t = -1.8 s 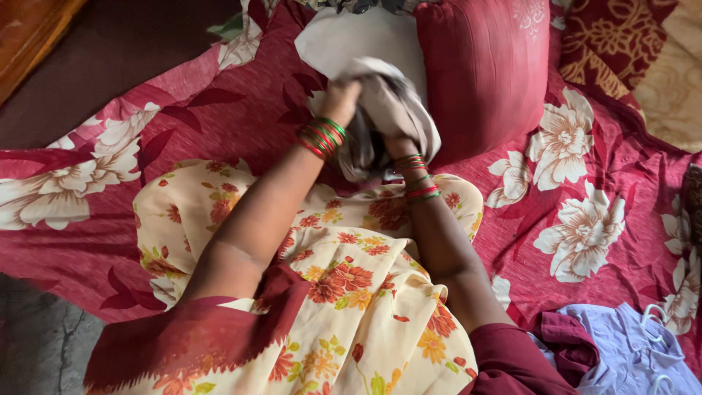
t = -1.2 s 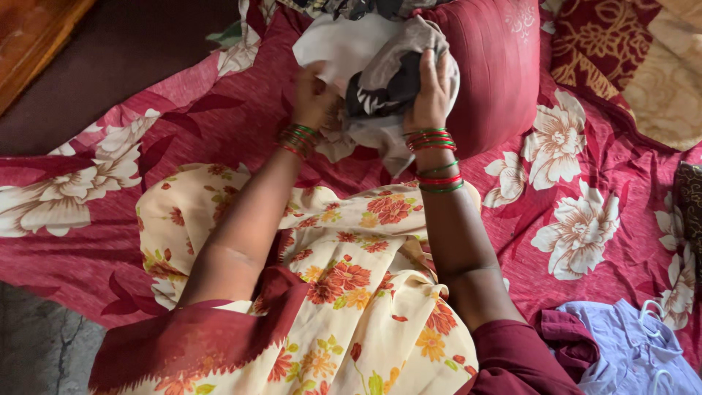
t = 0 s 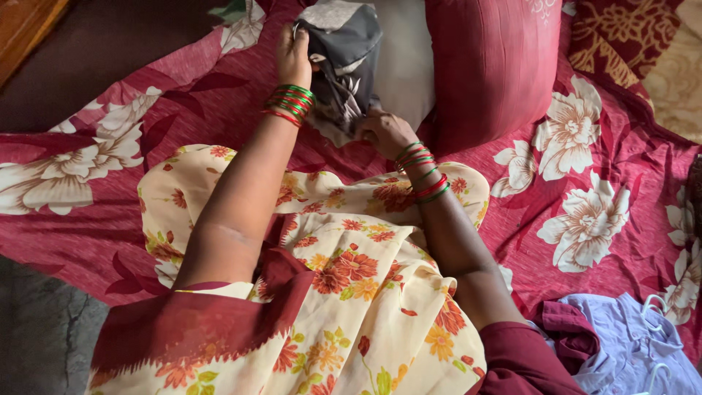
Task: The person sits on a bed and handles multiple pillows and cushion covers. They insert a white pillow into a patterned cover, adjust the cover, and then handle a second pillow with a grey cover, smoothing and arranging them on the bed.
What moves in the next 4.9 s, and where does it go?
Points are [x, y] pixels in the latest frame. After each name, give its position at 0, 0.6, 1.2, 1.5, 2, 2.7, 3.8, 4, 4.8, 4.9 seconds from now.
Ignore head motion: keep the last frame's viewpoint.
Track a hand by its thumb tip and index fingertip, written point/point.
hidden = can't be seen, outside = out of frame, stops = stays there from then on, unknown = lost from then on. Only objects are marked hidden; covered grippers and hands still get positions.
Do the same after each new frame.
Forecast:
black and grey patterned cushion cover: [342, 68] [357, 83] [369, 75] [372, 78] [363, 91] [366, 81] [344, 80] [347, 84] [361, 70] [367, 70]
left hand: [305, 30]/[307, 31] [355, 49]/[355, 59] [344, 80]/[331, 42] [347, 68]/[337, 47] [360, 34]/[354, 35] [343, 15]/[335, 9] [368, 76]/[374, 64] [370, 72]/[376, 61] [289, 3]/outside [328, 15]/outside
right hand: [365, 135]/[359, 136] [375, 78]/[379, 75] [407, 53]/[415, 50] [421, 43]/[428, 40] [382, 76]/[398, 64] [430, 38]/[420, 45] [347, 93]/[346, 86] [389, 66]/[401, 38] [451, 58]/[447, 61] [436, 58]/[432, 61]

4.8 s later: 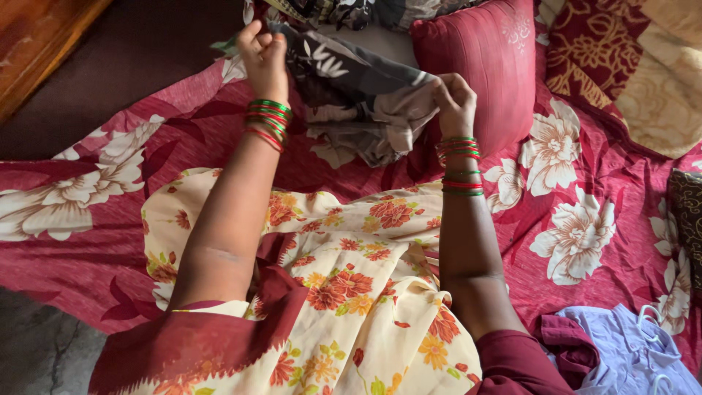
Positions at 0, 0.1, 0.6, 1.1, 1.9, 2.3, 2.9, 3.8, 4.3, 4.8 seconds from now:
black and grey patterned cushion cover: [353, 93] [359, 93] [360, 110] [378, 101] [357, 111] [361, 106] [361, 112] [351, 91] [348, 75] [343, 77]
left hand: [284, 36]/[262, 20] [320, 46]/[289, 19] [368, 73]/[370, 61] [360, 98]/[366, 48] [354, 53]/[351, 59] [359, 52]/[357, 52] [363, 87]/[371, 80] [329, 30]/[327, 29] outside outside/[250, 1]
right hand: [437, 80]/[434, 83] [422, 80]/[420, 84] [380, 95]/[390, 83] [423, 71]/[415, 68] [374, 106]/[366, 103] [379, 90]/[390, 67] [386, 76]/[391, 64] [381, 113]/[383, 106] [418, 79]/[430, 79] [418, 75]/[417, 59]

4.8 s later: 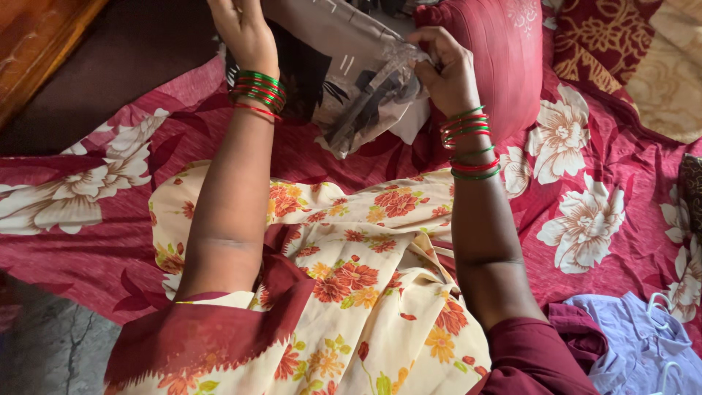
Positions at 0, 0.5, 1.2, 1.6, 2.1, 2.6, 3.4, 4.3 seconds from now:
black and grey patterned cushion cover: [340, 68] [345, 67] [392, 84] [381, 92] [380, 95] [376, 107] [378, 111] [374, 113]
right hand: [417, 65]/[416, 48] [412, 87]/[413, 72] [445, 45]/[444, 59] [420, 55]/[466, 16] [433, 54]/[431, 47] [383, 76]/[388, 59] [378, 82]/[388, 51] [389, 64]/[392, 59]

